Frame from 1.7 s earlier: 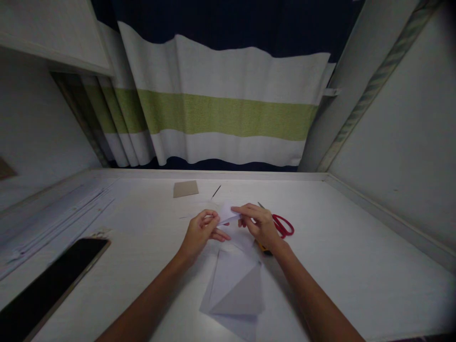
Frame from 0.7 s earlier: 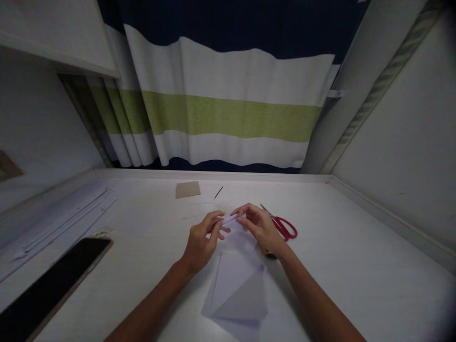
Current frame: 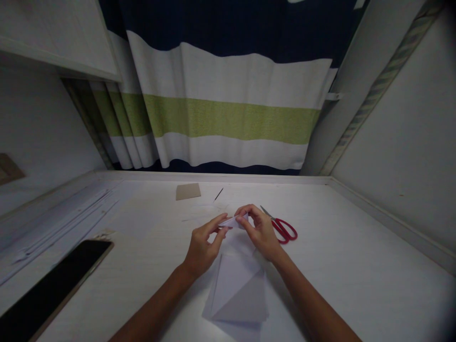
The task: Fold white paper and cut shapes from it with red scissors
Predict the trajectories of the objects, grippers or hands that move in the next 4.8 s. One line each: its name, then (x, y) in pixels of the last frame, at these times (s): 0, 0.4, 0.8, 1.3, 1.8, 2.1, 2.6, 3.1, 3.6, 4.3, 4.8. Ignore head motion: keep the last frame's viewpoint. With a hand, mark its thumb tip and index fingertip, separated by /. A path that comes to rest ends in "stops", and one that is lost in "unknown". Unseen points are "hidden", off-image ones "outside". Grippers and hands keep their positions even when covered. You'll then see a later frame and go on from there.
left hand: (226, 230)/(228, 216) (224, 226)/(225, 213) (222, 227)/(226, 212) (223, 229)/(227, 213) (222, 229)/(227, 212) (223, 230)/(228, 212) (222, 230)/(228, 212) (221, 228)/(227, 212) (212, 233)/(226, 210) (217, 226)/(225, 211) (219, 227)/(226, 213)
right hand: (240, 217)/(240, 218) (235, 222)/(236, 222) (234, 225)/(233, 225) (234, 226)/(232, 226) (232, 225)/(233, 226) (232, 226)/(233, 226) (232, 225)/(233, 226) (234, 227)/(232, 223) (235, 230)/(229, 221) (233, 226)/(229, 230) (235, 226)/(234, 234)

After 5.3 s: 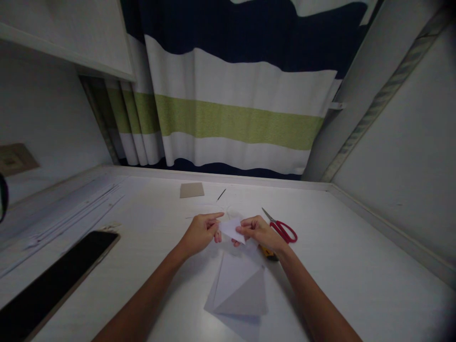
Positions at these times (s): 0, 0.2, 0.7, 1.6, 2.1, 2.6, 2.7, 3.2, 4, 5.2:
small creased white paper square: (232, 229) (228, 226) (226, 225) (227, 230) (221, 250) (219, 242) (219, 241) (222, 232) (219, 244) (236, 228)
left hand: (221, 226)/(226, 213) (218, 225)/(224, 214) (213, 221)/(219, 211) (217, 232)/(222, 228) (227, 235)/(222, 247) (223, 224)/(221, 240) (222, 223)/(224, 236) (206, 210)/(210, 194) (227, 232)/(219, 245) (234, 228)/(236, 227)
right hand: (237, 230)/(233, 238) (236, 238)/(233, 241) (239, 242)/(239, 246) (230, 228)/(225, 242) (223, 245)/(219, 261) (226, 236)/(229, 252) (227, 234)/(229, 250) (233, 227)/(237, 245) (226, 237)/(228, 253) (242, 216)/(242, 231)

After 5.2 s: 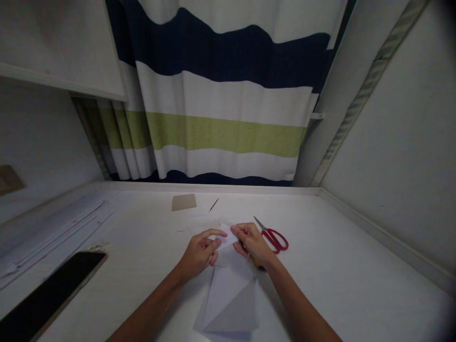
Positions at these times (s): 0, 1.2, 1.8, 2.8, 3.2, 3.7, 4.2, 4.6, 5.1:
small creased white paper square: (225, 239) (232, 250) (222, 248) (216, 231) (219, 232) (220, 233) (222, 233) (221, 233) (220, 228)
left hand: (223, 240)/(225, 238) (225, 272)/(233, 241) (218, 243)/(221, 241) (220, 242)/(217, 229) (220, 242)/(218, 228) (222, 245)/(220, 228) (220, 243)/(220, 228) (218, 241)/(221, 228) (214, 236)/(219, 231)
right hand: (230, 227)/(232, 242) (235, 235)/(236, 246) (230, 233)/(227, 247) (227, 245)/(224, 252) (226, 248)/(225, 251) (226, 247)/(225, 250) (226, 247)/(222, 248) stops

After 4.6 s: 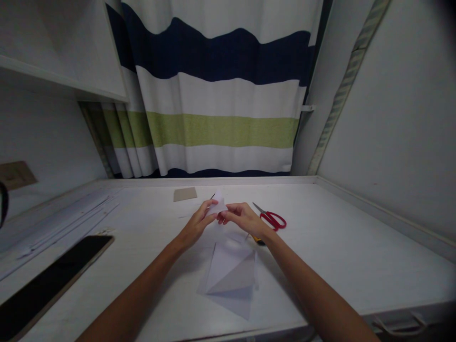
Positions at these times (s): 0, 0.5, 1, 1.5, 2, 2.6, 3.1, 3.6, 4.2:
left hand: (216, 213)/(218, 204) (212, 210)/(217, 207) (217, 213)/(218, 207) (218, 214)/(218, 209) (215, 213)/(219, 209) (209, 209)/(214, 203) (197, 197)/(198, 196) (203, 201)/(197, 197) (213, 208)/(214, 196)
right hand: (222, 215)/(218, 219) (221, 216)/(218, 220) (225, 208)/(218, 203) (225, 211)/(218, 205) (225, 211)/(217, 205) (225, 210)/(220, 207) (221, 217)/(220, 221) (224, 210)/(220, 212) (225, 208)/(221, 208)

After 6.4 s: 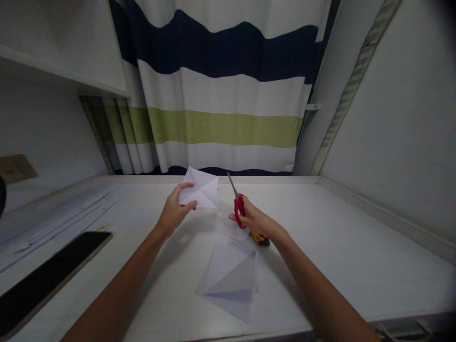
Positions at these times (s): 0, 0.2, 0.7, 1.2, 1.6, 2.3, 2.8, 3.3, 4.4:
red-handled scissors: hidden (236, 202) (234, 211) (230, 225) stops
left hand: (197, 202)/(195, 185) (197, 201)/(192, 184) (195, 198)/(187, 181) (191, 195)/(183, 177) (194, 198)/(188, 180) stops

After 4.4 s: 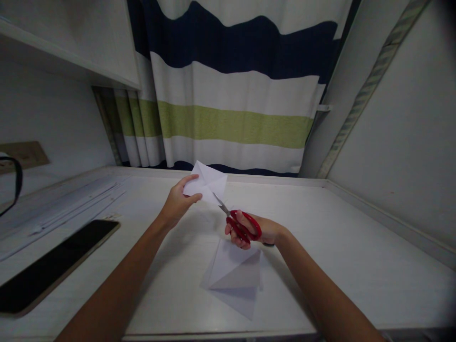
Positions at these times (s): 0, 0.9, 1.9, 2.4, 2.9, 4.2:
small creased white paper square: (207, 184) (207, 185) (206, 184) (205, 184) (204, 183) (229, 193)
red-handled scissors: (237, 221) (238, 221) (238, 218) (239, 219) (240, 219) (255, 198)
left hand: (203, 195)/(199, 176) (203, 196)/(199, 176) (204, 195)/(199, 176) (203, 195)/(199, 176) (202, 195)/(197, 176) (220, 207)/(225, 197)
right hand: (235, 209)/(228, 235) (232, 211)/(231, 232) (233, 210)/(234, 230) (232, 210)/(235, 229) (234, 210)/(235, 231) (243, 200)/(248, 196)

